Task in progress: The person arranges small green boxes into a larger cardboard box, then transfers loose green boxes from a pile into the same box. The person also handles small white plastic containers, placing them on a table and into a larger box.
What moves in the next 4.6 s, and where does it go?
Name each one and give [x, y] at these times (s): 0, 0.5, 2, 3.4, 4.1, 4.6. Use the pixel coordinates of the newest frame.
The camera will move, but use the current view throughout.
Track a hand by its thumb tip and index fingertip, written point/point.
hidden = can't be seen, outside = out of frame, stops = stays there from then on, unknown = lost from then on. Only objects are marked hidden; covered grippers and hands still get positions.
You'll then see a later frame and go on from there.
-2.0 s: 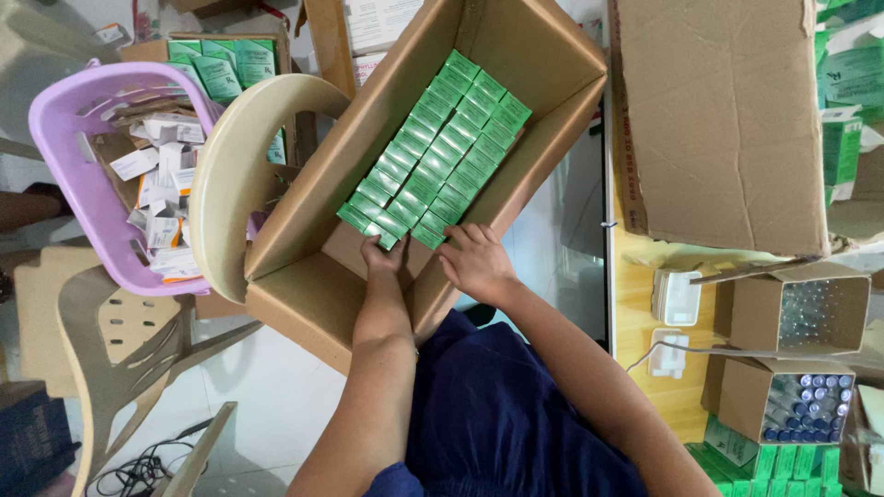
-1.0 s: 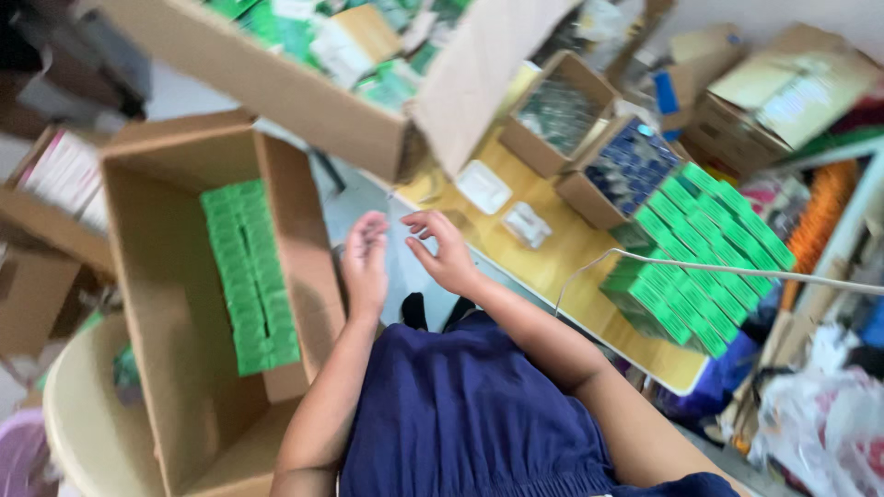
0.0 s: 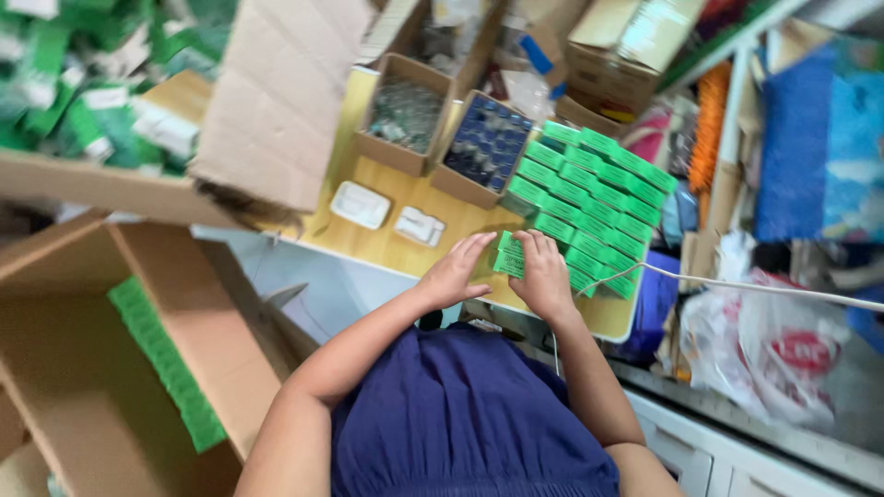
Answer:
bunch of small green boxes: [515, 255] [182, 334] [140, 450] hidden hidden hidden
bunch of small green boxes: hidden hidden hidden [521, 232] [507, 234] [284, 299]
left hand: [488, 291]/[491, 235] [213, 349]/[145, 308] [133, 453]/[134, 467] [430, 256]/[437, 237] [468, 267]/[473, 231] [314, 307]/[275, 259]
right hand: [514, 276]/[518, 237] [194, 361]/[125, 337] [113, 416]/[111, 407] [494, 243]/[503, 221] [503, 255]/[510, 215] [307, 317]/[263, 265]

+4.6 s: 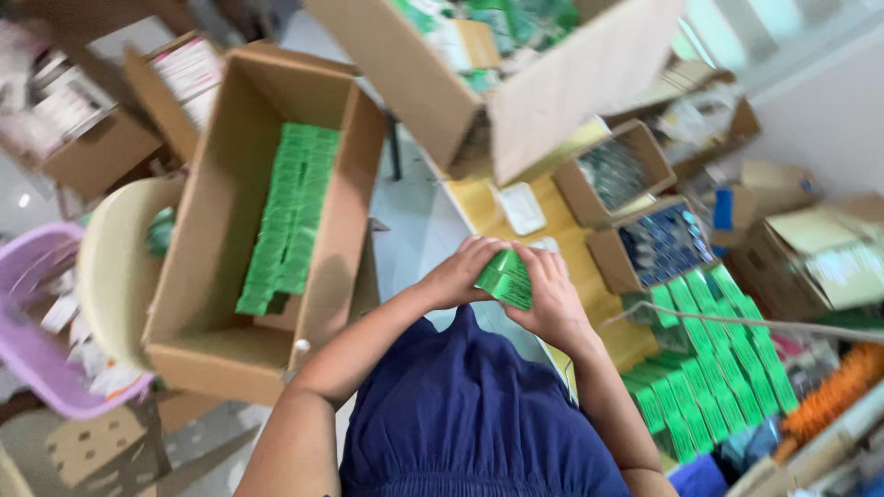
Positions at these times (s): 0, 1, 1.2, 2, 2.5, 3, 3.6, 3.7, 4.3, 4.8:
bunch of small green boxes: [506, 279] [274, 276] [283, 270] [268, 262] [274, 273] [265, 275] [273, 270] [275, 269] hidden hidden
bunch of small green boxes: hidden hidden hidden hidden hidden hidden [647, 289] [647, 289] [647, 289] [614, 320]
left hand: [497, 297]/[510, 243] [263, 287]/[277, 260] [273, 289]/[287, 259] [263, 276]/[237, 274] [270, 277]/[269, 295] [258, 270]/[263, 269] [255, 230]/[223, 225] [319, 219]/[293, 193] [616, 323]/[641, 299] [597, 330]/[647, 293]
right hand: [505, 304]/[516, 244] [266, 260]/[258, 227] [265, 257]/[258, 229] [254, 254]/[248, 233] [253, 258]/[249, 237] [252, 262]/[248, 239] [319, 243]/[313, 217] [392, 232]/[395, 205] [623, 307]/[661, 289] [606, 338]/[639, 302]

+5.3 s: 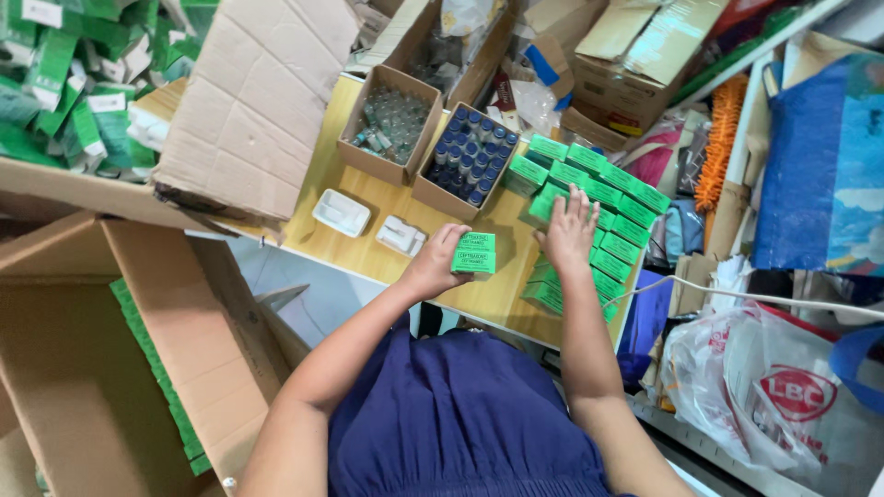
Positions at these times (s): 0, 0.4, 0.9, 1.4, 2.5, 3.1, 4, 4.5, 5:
bunch of small green boxes: [475, 254] [453, 250] [183, 316] [126, 398] [195, 382] hidden hidden hidden hidden
bunch of small green boxes: [552, 204] [545, 216] [432, 216] [28, 408] [64, 404] [103, 406] [217, 410] [206, 422] [194, 432]
left hand: [470, 280]/[468, 230] [451, 278]/[444, 227] [197, 341]/[126, 317] [136, 418]/[90, 398] [208, 397]/[187, 372] [140, 416]/[75, 379] [219, 412]/[219, 395] [244, 416]/[245, 400] [228, 427]/[247, 422]
right hand: [534, 232]/[560, 195] [539, 236]/[551, 192] [442, 246]/[439, 190] [76, 411]/[11, 384] [104, 411]/[54, 384] [129, 414]/[78, 394] [89, 427]/[68, 400] [83, 429]/[69, 399] [81, 431]/[70, 400]

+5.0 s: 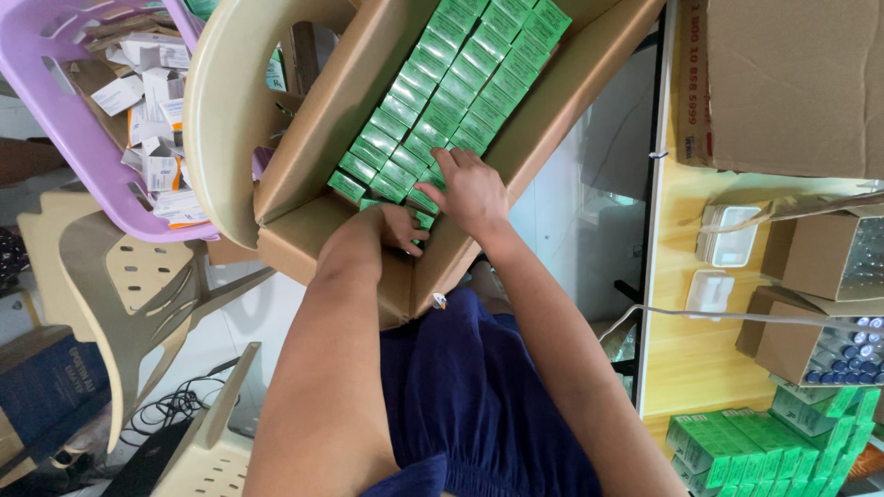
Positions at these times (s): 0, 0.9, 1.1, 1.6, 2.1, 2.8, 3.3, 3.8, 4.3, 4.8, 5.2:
bunch of small green boxes: hidden hidden hidden hidden hidden hidden outside outside [871, 428] outside outside
small green box: hidden hidden hidden hidden hidden hidden hidden hidden [853, 412] [858, 482] [839, 445]
left hand: [404, 239]/[417, 250] [361, 182]/[345, 199] [348, 181]/[349, 192] [346, 181]/[361, 168] [348, 196]/[363, 190] [389, 165]/[372, 169] [728, 317]/[735, 302] [807, 429]/[817, 417] [806, 413]/[810, 399] [801, 470]/outside [787, 440]/[883, 399]
right hand: [417, 188]/[437, 150] [419, 185]/[439, 152] [420, 188]/[439, 158] [420, 182]/[440, 152] [420, 181]/[439, 156] [506, 187]/[509, 172] [796, 379]/[823, 382] [814, 388]/outside [820, 418]/[857, 395] [842, 490]/outside [831, 469]/outside

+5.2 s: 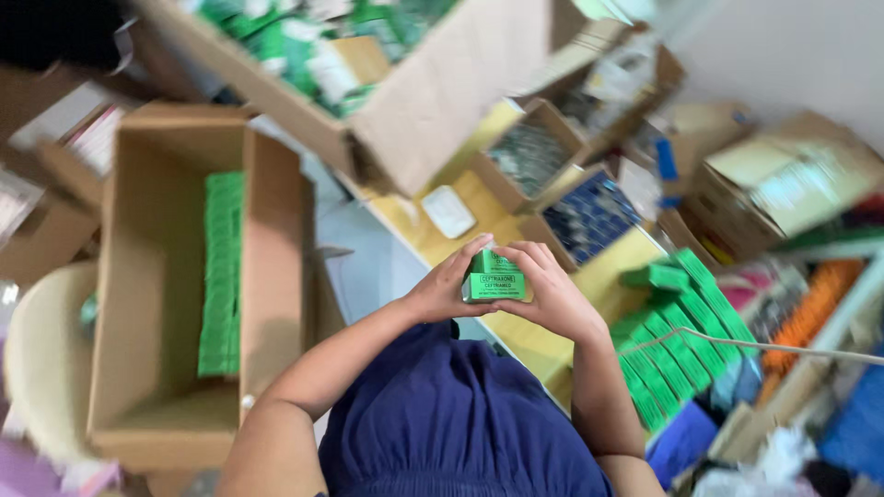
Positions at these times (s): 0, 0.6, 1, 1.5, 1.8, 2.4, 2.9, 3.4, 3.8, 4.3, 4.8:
bunch of small green boxes: [495, 262] [79, 297] [190, 330] [206, 327] [191, 323] [205, 341] [218, 338] [229, 339] hidden hidden hidden
small green box: [495, 287] [173, 286] [201, 314] [203, 309] [204, 310] [205, 313] [201, 310] [208, 323] hidden hidden hidden
small green box: hidden hidden hidden hidden hidden hidden hidden hidden [553, 212] [668, 242] [637, 265]
left hand: [494, 311]/[488, 233] [105, 297]/[72, 279] [196, 336]/[205, 317] [214, 337]/[223, 328] [221, 333]/[225, 324] [231, 353]/[241, 342] [247, 345]/[251, 339] [250, 316]/[254, 315] [280, 265]/[291, 243] [483, 305]/[502, 284] [579, 304]/[605, 245]
right hand: [494, 309]/[494, 251] [177, 296]/[168, 266] [208, 324]/[199, 301] [212, 318]/[204, 296] [213, 320]/[206, 297] [208, 322]/[206, 302] [207, 319]/[208, 306] [213, 323]/[209, 311] [316, 243]/[315, 227] [643, 260]/[665, 235] [623, 295]/[634, 273]

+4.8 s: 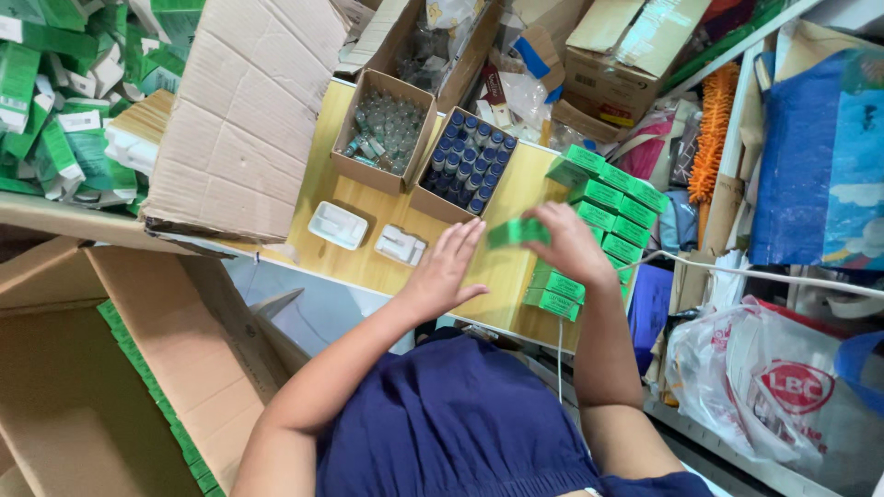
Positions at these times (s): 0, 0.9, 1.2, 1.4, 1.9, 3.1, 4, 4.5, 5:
small green box: [518, 233] outside outside [110, 465] [147, 471] outside hidden hidden hidden
small green box: [580, 162] [534, 90] [329, 153] [109, 330] [42, 479] [50, 472] [44, 338] [8, 283] [16, 281]
left hand: [487, 289]/[481, 225] [99, 391]/[36, 395] [82, 475]/[41, 469] [177, 439]/[155, 427] [202, 445]/[198, 422] [167, 435]/[154, 424] [60, 350]/[32, 340] [42, 286]/outside [17, 281]/[17, 291]
right hand: [530, 248]/[530, 222] [521, 106]/[563, 89] [321, 168]/[334, 152] [139, 333]/[117, 315] [78, 467]/[41, 460] [90, 467]/[59, 450] [47, 401]/[33, 388] [63, 404]/[52, 397] [76, 398]/[72, 392]

